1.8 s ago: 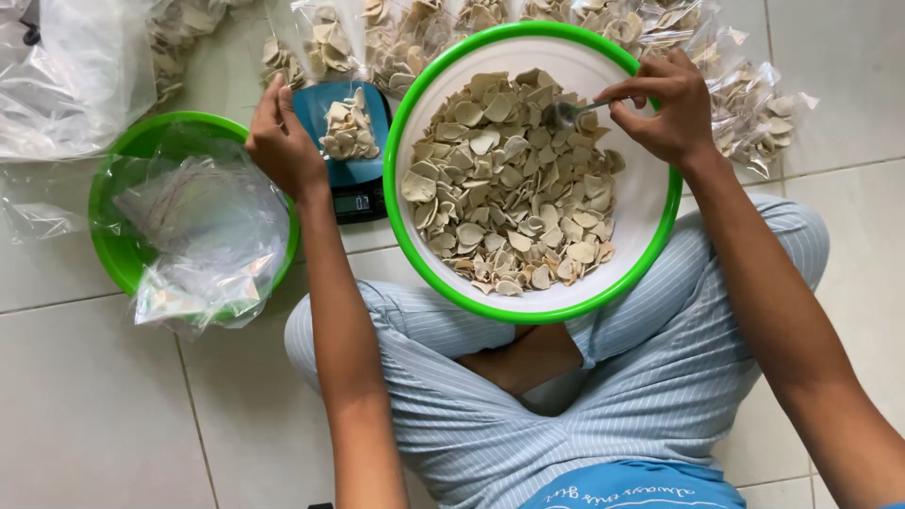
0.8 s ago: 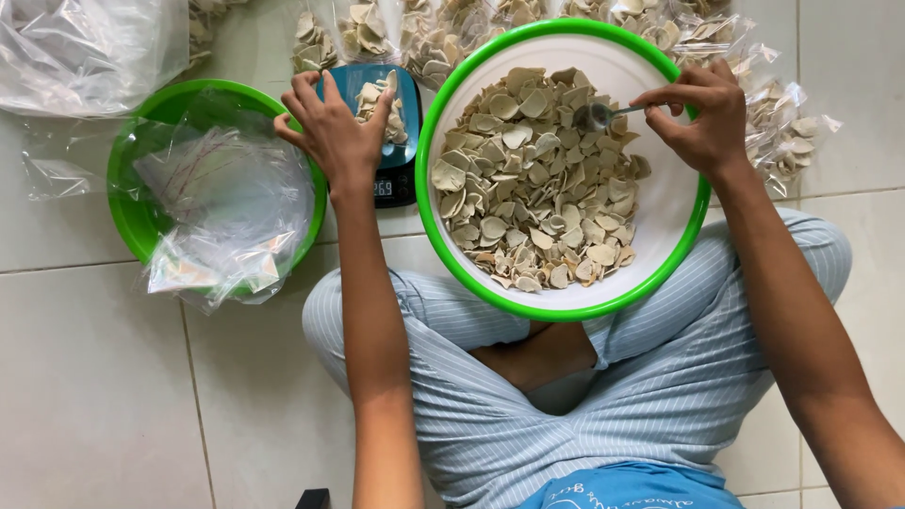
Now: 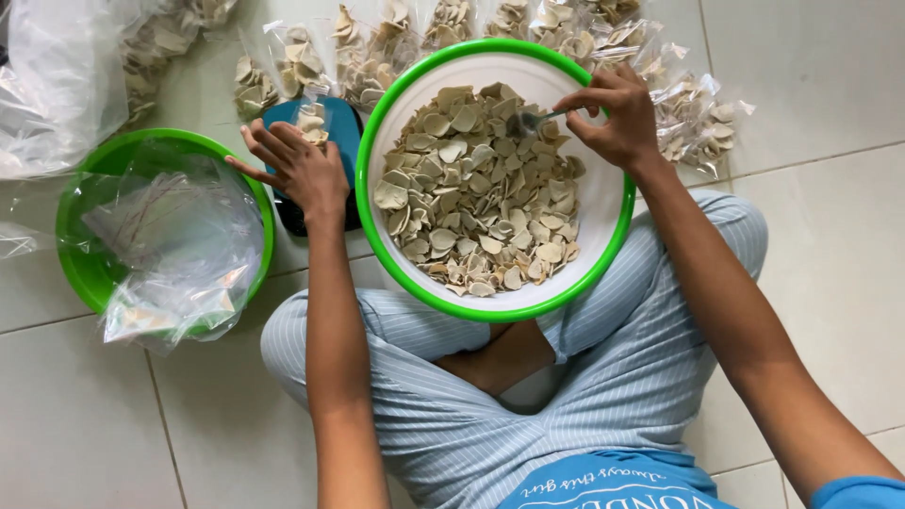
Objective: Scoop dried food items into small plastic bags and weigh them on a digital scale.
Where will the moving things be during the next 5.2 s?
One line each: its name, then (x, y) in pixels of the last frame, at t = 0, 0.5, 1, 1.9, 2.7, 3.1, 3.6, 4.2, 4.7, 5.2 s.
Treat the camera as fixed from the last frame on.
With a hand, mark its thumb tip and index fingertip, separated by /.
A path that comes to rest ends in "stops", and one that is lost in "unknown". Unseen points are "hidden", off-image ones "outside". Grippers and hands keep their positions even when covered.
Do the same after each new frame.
small clear plastic bag of dried chips: (311, 124) (336, 159) (451, 215) (465, 223) (439, 212) (440, 213) (437, 214) (435, 215) (435, 215) (428, 223)
metal spoon: (537, 120) (530, 180) (520, 193) (499, 160) (490, 213) (488, 208) (490, 217) (491, 225) (515, 166) (480, 134)
left hand: (325, 138)/(272, 128) (385, 155)/(286, 151) (470, 223)/(418, 199) (475, 228)/(433, 207) (459, 217)/(391, 198) (463, 218)/(397, 198) (462, 216)/(396, 197) (460, 215)/(392, 198) (458, 218)/(406, 207) (451, 224)/(402, 213)
right hand: (569, 110)/(560, 104) (553, 170)/(562, 169) (532, 192)/(531, 195) (518, 138)/(523, 137) (510, 199)/(511, 202) (505, 198)/(514, 197) (501, 208)/(501, 207) (515, 209)/(508, 210) (551, 139)/(543, 151) (520, 126)/(520, 120)

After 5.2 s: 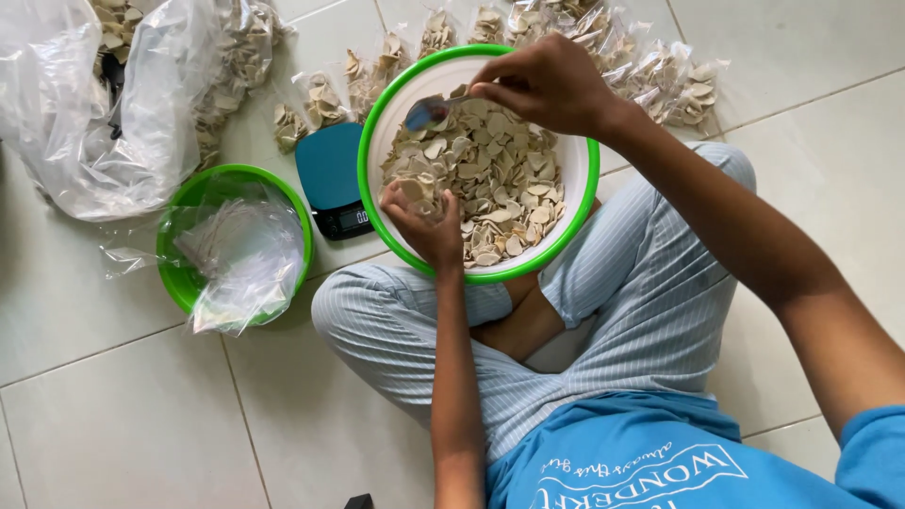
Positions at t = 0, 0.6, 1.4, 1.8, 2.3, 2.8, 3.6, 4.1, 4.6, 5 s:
small clear plastic bag of dried chips: (420, 191) (316, 153) (329, 159) (329, 162) (329, 162) (334, 162) (751, 66) (682, 104) (708, 118) (708, 118)
metal spoon: (443, 106) (552, 141) (562, 135) (560, 132) (556, 133) (554, 135) (540, 128) (543, 136) stops
left hand: (444, 195)/(399, 187) (339, 169)/(291, 146) (358, 173)/(292, 148) (272, 176)/(238, 173) (246, 197)/(229, 195) (332, 152)/(316, 151) (733, 47)/(745, 47) (697, 127)/(702, 120) (507, 44)/(512, 59) (259, 230)/(214, 250)
right hand: (472, 93)/(473, 90) (569, 141)/(571, 140) (579, 136)/(584, 134) (579, 128)/(580, 130) (579, 129)/(577, 129) (574, 132)/(574, 133) (551, 135)/(559, 139) (546, 132)/(551, 139) (552, 136)/(558, 141) (553, 135)/(556, 132)

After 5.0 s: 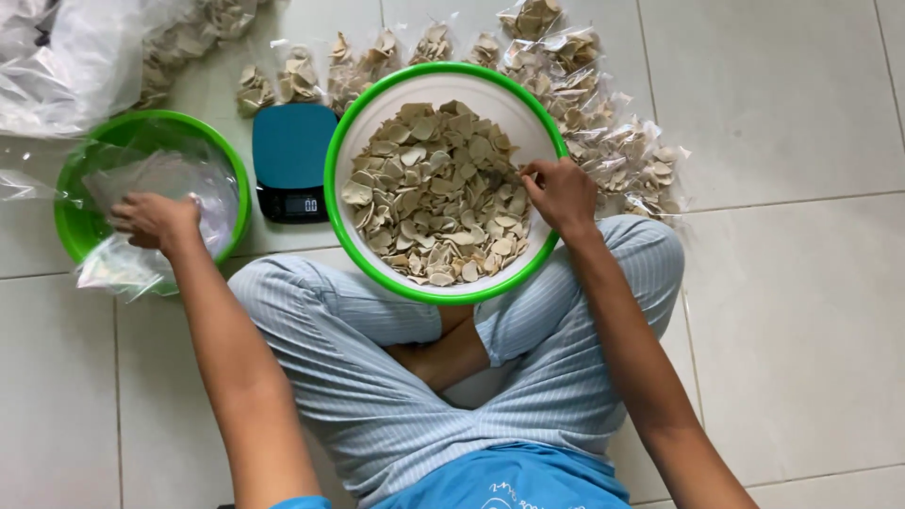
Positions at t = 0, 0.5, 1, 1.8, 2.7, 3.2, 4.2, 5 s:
small clear plastic bag of dried chips: hidden (153, 194) (169, 200) (457, 231) (476, 280) (468, 300) (450, 317) (383, 246)
metal spoon: (509, 175) (513, 177) (512, 189) (500, 213) (500, 213) (500, 213) (500, 213) (502, 196)
left hand: (192, 189)/(130, 198) (127, 197)/(125, 185) (200, 186)/(190, 194) (450, 244)/(447, 246) (468, 275)/(475, 260) (459, 273)/(469, 266) (444, 288)/(463, 284) (353, 226)/(360, 248)
right hand: (521, 174)/(525, 171) (521, 176)/(521, 174) (521, 178)/(516, 177) (461, 261)/(448, 235) (467, 298)/(493, 287) (457, 313)/(475, 305) (462, 364)/(440, 342) (481, 227)/(471, 222)

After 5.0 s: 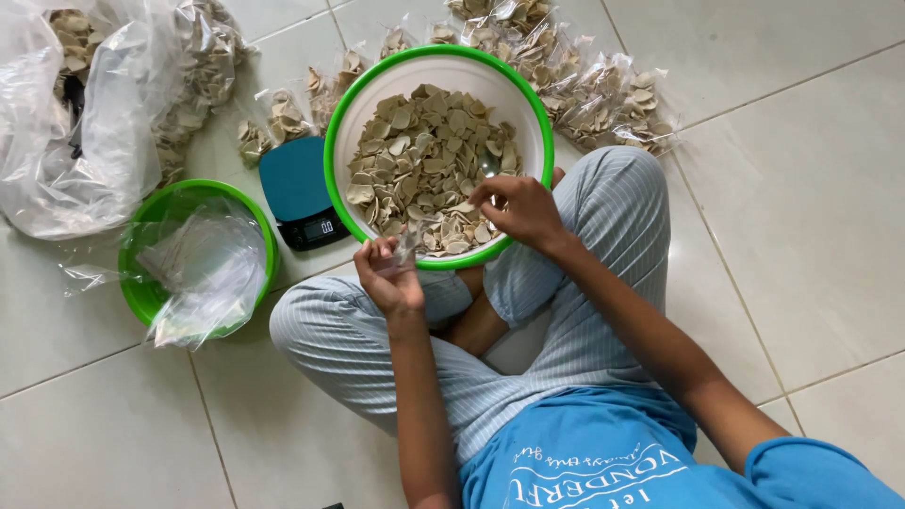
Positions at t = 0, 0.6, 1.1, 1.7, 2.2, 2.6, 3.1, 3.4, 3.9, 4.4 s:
small clear plastic bag of dried chips: (399, 250) (433, 235) (421, 224) (420, 219) (399, 177) (420, 179) (401, 199) (404, 200) stops
metal spoon: (492, 173) (494, 163) (491, 163) (505, 193) (486, 165) (423, 136) (472, 186) (475, 199) (492, 208) (489, 180)
left hand: (367, 240)/(379, 258) (409, 217)/(416, 231) (383, 225)/(396, 240) (386, 221)/(396, 241) (370, 184)/(379, 182) (393, 183)/(401, 172) (381, 199)/(391, 207) (378, 201)/(395, 206) (380, 204)/(396, 210) (383, 203)/(402, 183)
right hand: (481, 207)/(471, 205) (498, 194)/(501, 188) (506, 152)/(492, 144) (519, 188)/(502, 194) (498, 139)/(490, 152) (453, 112)/(431, 117) (509, 177)/(485, 178) (512, 190)/(486, 191) (503, 202)/(494, 209) (492, 154)/(492, 174)

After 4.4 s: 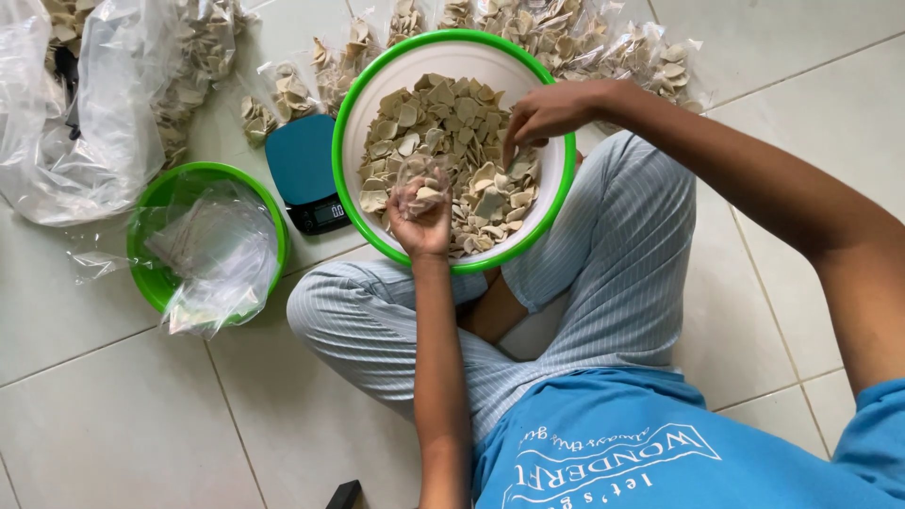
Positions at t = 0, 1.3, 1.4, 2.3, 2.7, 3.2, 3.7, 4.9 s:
small clear plastic bag of dried chips: (421, 188) (414, 177) (411, 179) (413, 180) (424, 176) (425, 184) (417, 177) (444, 171)
metal spoon: (505, 173) (497, 170) (501, 181) (496, 205) (438, 116) (463, 79) (520, 194) (468, 128)
left hand: (394, 192)/(413, 170) (383, 174)/(390, 157) (375, 178)/(389, 155) (370, 192)/(385, 184) (386, 194)/(399, 170) (414, 186)/(401, 162) (418, 182)/(402, 165) (454, 188)/(423, 166)
right hand: (509, 147)/(509, 166) (527, 162)/(523, 159) (526, 174)/(526, 176) (514, 191)/(493, 200) (468, 105)/(440, 111) (516, 74)/(492, 79) (536, 188)/(533, 190) (498, 97)/(492, 113)

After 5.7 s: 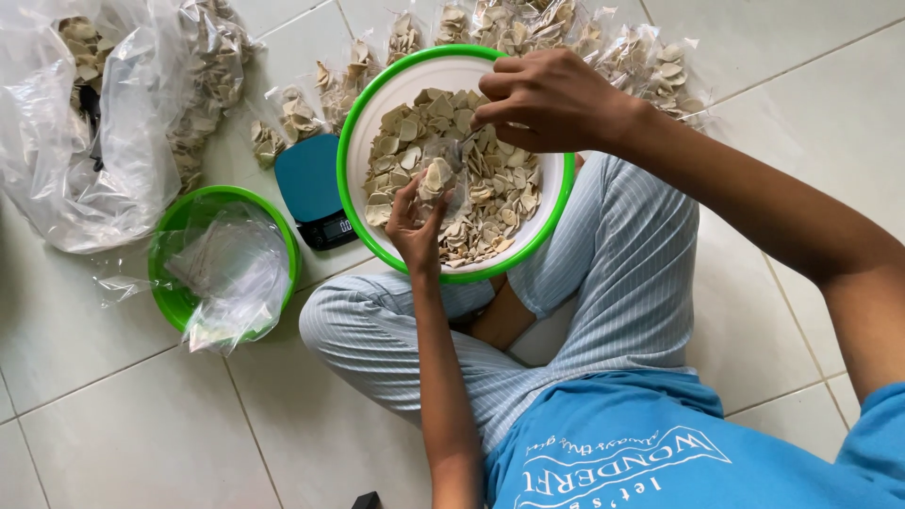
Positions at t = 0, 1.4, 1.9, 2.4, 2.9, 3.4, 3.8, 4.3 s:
small clear plastic bag of dried chips: (440, 181) (312, 155) (299, 157) (315, 175) (313, 172) (313, 172) (317, 167) (301, 128)
metal spoon: (468, 139) (499, 156) (492, 160) (500, 158) stops
left hand: (449, 195)/(423, 173) (337, 155)/(297, 150) (303, 160)/(279, 152) (316, 171)/(292, 167) (254, 183)/(241, 168) (241, 199)/(229, 182) (319, 169)/(290, 164) (290, 127)/(281, 131)
right hand: (487, 119)/(482, 122) (511, 156)/(513, 155) stops

